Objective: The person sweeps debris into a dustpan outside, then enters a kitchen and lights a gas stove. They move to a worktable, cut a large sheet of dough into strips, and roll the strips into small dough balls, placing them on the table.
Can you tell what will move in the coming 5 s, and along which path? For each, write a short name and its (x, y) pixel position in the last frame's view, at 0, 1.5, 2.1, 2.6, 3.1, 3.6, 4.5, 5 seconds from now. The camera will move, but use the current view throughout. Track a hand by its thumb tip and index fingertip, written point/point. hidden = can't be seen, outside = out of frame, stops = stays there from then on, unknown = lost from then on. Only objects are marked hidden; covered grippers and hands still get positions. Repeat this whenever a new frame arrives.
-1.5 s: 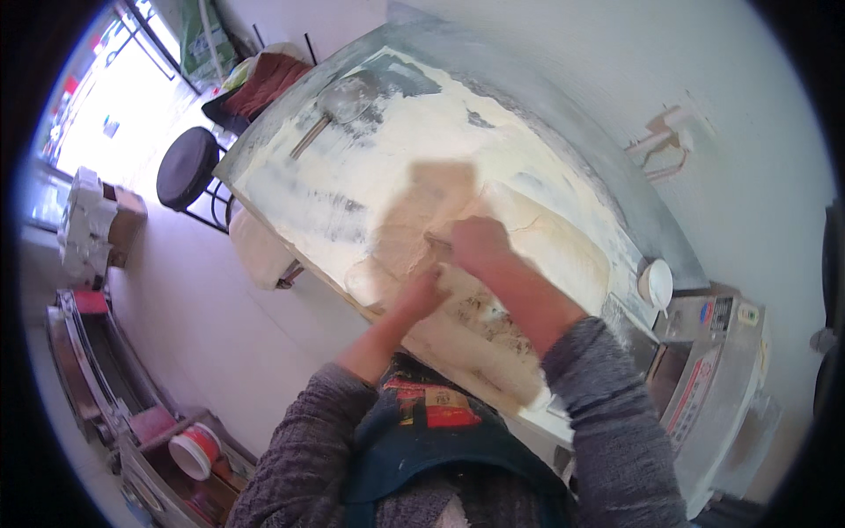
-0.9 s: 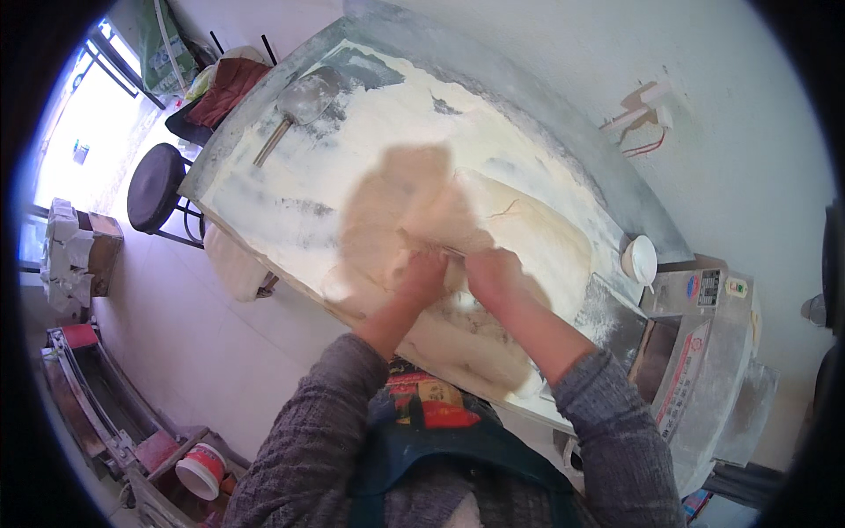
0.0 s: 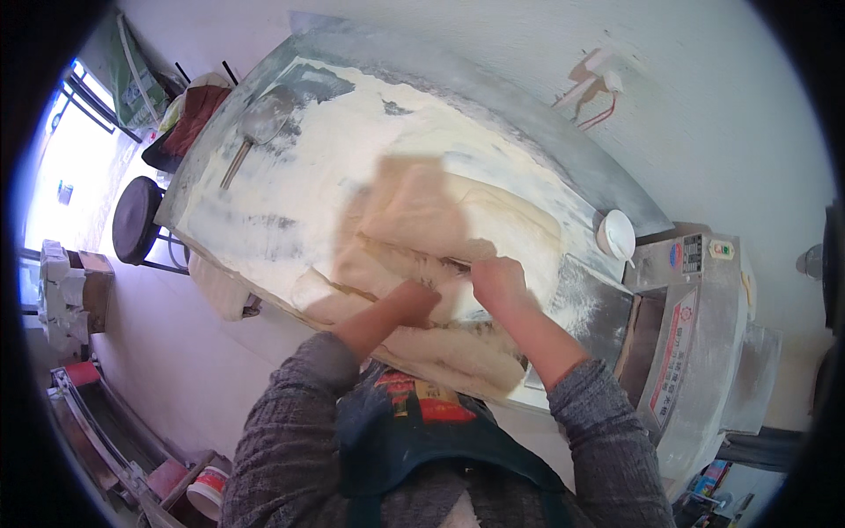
kitchen knife: (457, 263) (539, 280) (544, 289) (529, 269) (384, 208) (414, 204) (449, 241) (479, 234)
long dough strip: (396, 288) (423, 304) (426, 305) (436, 312) stops
long dough strip: hidden hidden hidden hidden (395, 230) (401, 244) (414, 250) (427, 245)
left hand: (428, 319)/(430, 296) (494, 338)/(504, 318) (499, 346)/(514, 313) (437, 286)/(426, 259) (404, 238)/(381, 229) (400, 255)/(382, 233) (385, 259)/(387, 237) (452, 272)/(444, 234)
right hand: (485, 279)/(485, 279) (557, 293)/(561, 294) (571, 301)/(575, 299) (565, 301)/(564, 288) (405, 212)/(410, 210) (446, 205)/(448, 203) (468, 259)/(470, 259) (512, 254)/(511, 257)

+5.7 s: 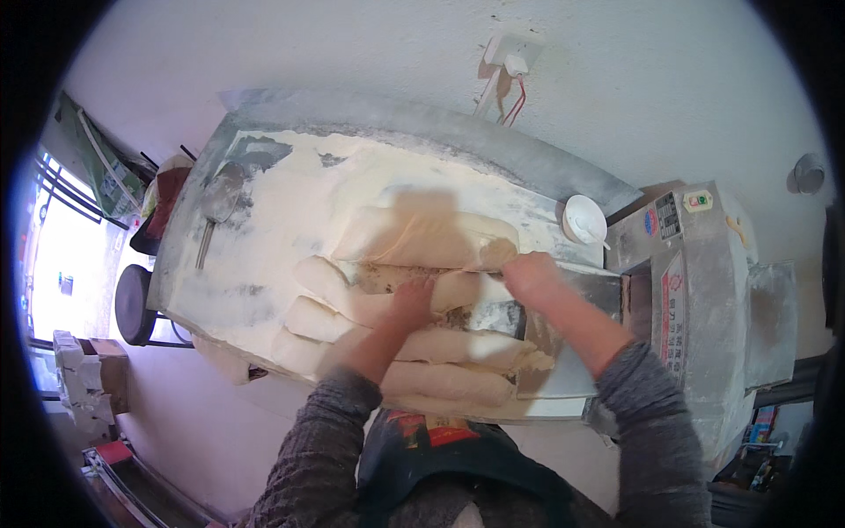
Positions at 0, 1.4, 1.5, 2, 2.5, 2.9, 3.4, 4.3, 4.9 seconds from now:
kitchen knife: (486, 271) (496, 269) (448, 242) (342, 226) (404, 220) (399, 230) (436, 215) (488, 231) (486, 237)
long dough strip: (396, 305) (416, 310) (418, 319) stops
long dough strip: hidden hidden hidden (375, 252) (392, 254) (404, 258) (422, 262) (443, 272) (434, 287)
left hand: (437, 316)/(429, 275) (455, 304)/(454, 287) (411, 278)/(400, 263) (375, 249)/(355, 240) (370, 264)/(359, 242) (413, 260)/(395, 247) (412, 281)/(396, 253) (454, 287)/(438, 252) (492, 300)/(486, 282)
right hand: (515, 276)/(515, 279) (527, 271)/(528, 267) (495, 250)/(493, 246) (356, 218)/(360, 215) (431, 217)/(441, 215) (420, 233)/(424, 236) (470, 218)/(474, 217) (518, 236)/(524, 232) (511, 243)/(516, 245)

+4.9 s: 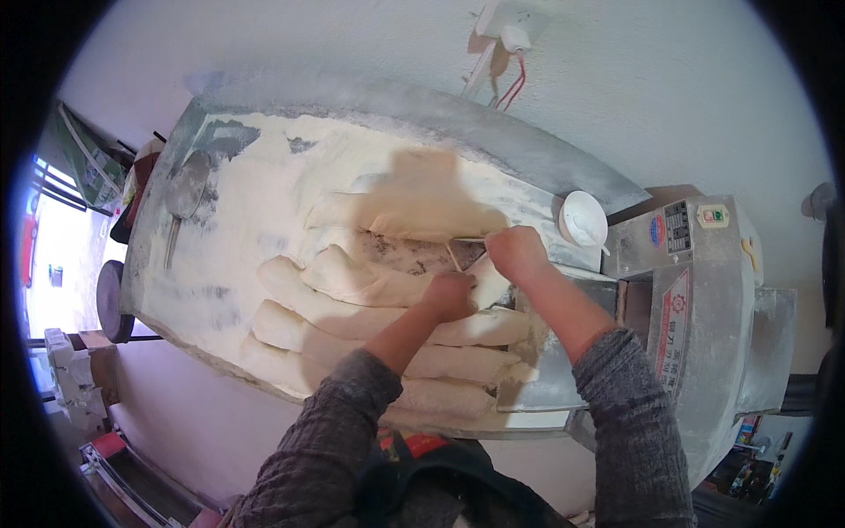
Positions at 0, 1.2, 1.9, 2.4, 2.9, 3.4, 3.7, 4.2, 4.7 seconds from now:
kitchen knife: (470, 239) (521, 235) hidden hidden hidden hidden hidden hidden hidden
long dough rope: (407, 214) (434, 204) (433, 216) (368, 164) (381, 239) (380, 185) (374, 227) (363, 205) (364, 209)
left hand: (474, 306)/(470, 285) (458, 210)/(458, 178) (395, 264)/(391, 230) (296, 197)/(306, 168) (298, 263)/(310, 236) (374, 178)/(364, 156) (360, 242)/(363, 207) (294, 245)/(289, 215) (270, 222)/(271, 219)
right hand: (499, 248)/(504, 250) (547, 259)/(544, 250) (520, 270)/(534, 240) (447, 182)/(437, 157) (474, 255)/(463, 247) (397, 186)/(406, 167) (408, 256)/(395, 232) (463, 225)/(453, 189) (505, 220)/(499, 208)

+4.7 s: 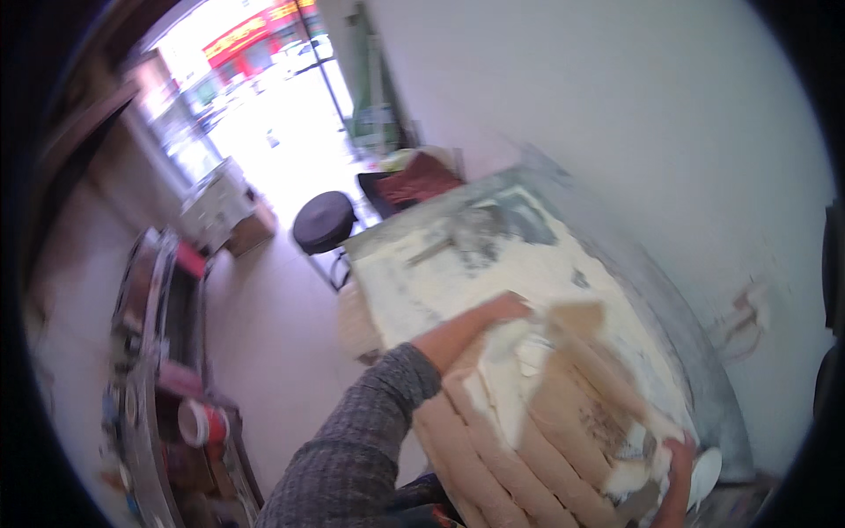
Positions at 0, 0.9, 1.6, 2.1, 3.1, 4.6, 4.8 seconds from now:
long dough rope: (601, 370) (407, 466) outside outside outside outside outside
blue-rimmed sauce bowl with spoon: hidden outside outside outside outside (133, 462) (133, 462)
left hand: (530, 319)/(528, 316) outside unknown
right hand: (666, 441)/(667, 430) (412, 494)/(406, 475) (156, 517)/(158, 521) (138, 501)/(140, 502) outside (156, 489)/(151, 487) (160, 502)/(154, 501)

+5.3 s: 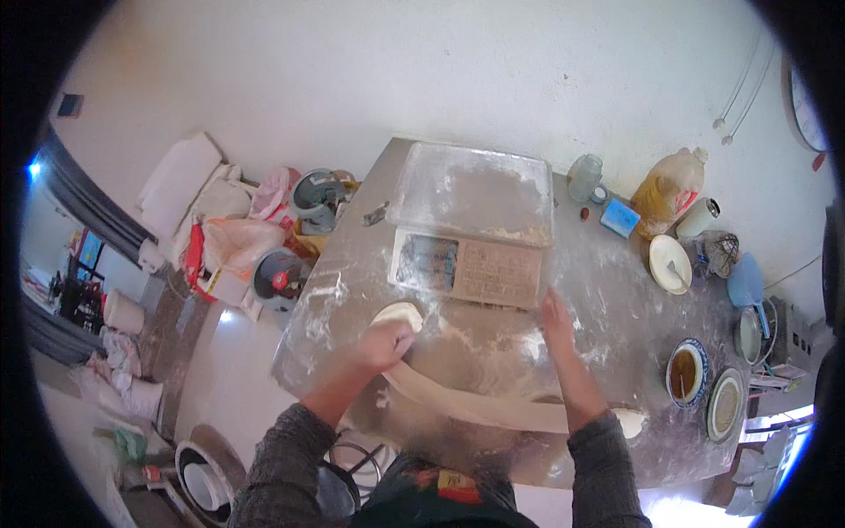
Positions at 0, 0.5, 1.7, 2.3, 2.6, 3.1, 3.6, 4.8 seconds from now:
long dough rope: (475, 408) (486, 408) (470, 403) (390, 393) (381, 393) (356, 394) stops
digital kitchen scale: (473, 224) (493, 249) (516, 273) stops
small dough piece: hidden hidden hidden (530, 398) (562, 374) (617, 325) stops
small dough piece: hidden hidden hidden hidden hidden hidden (513, 409) (538, 261)
left hand: (408, 334)/(404, 328) (427, 312)/(414, 284) (402, 402)/(408, 371) (527, 426)/(532, 398) (540, 390)/(536, 378) (483, 415)/(482, 376) (509, 419)/(511, 393) (519, 425)/(524, 373)
right hand: (547, 301)/(547, 295) (578, 299)/(556, 293) (566, 440)/(571, 418) (525, 427)/(529, 411) (530, 386)/(542, 361) (462, 424)/(470, 385) (503, 417)/(511, 400) (499, 406)/(508, 377)

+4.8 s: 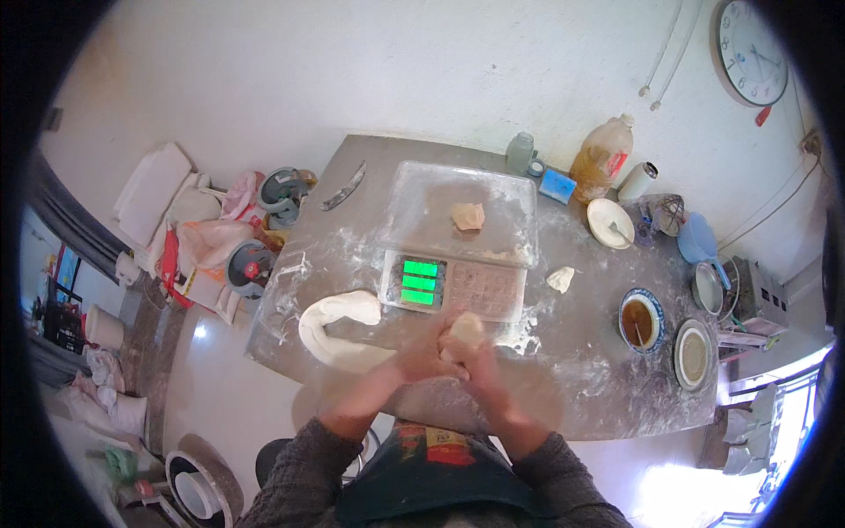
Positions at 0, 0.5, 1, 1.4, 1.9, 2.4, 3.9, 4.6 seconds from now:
long dough rope: (317, 341) (326, 348) (347, 350) (329, 329) (326, 342) (346, 350) (349, 346) (359, 340)
small dough piece: (467, 215) (467, 215) (464, 217) (576, 243) stops
small dough piece: (465, 330) (471, 348) (512, 186) stops
small dough piece: hidden hidden hidden hidden (450, 338) (442, 238) (463, 221) (534, 253)
small dough piece: hidden hidden hidden hidden hidden hidden (462, 343) (524, 228)
left hand: (468, 363)/(466, 313) (465, 359)/(469, 349) (499, 375)/(503, 369) (393, 319)/(411, 336) (458, 346)/(458, 312) (496, 369)/(495, 353) (471, 349)/(471, 338) (417, 324)/(420, 341)
right hand: (447, 346)/(454, 322) (457, 361)/(457, 351) (467, 227)/(463, 215) (445, 321)/(453, 279) (453, 339)/(459, 318) (445, 250)/(446, 231) (454, 346)/(453, 332) (502, 282)/(518, 248)

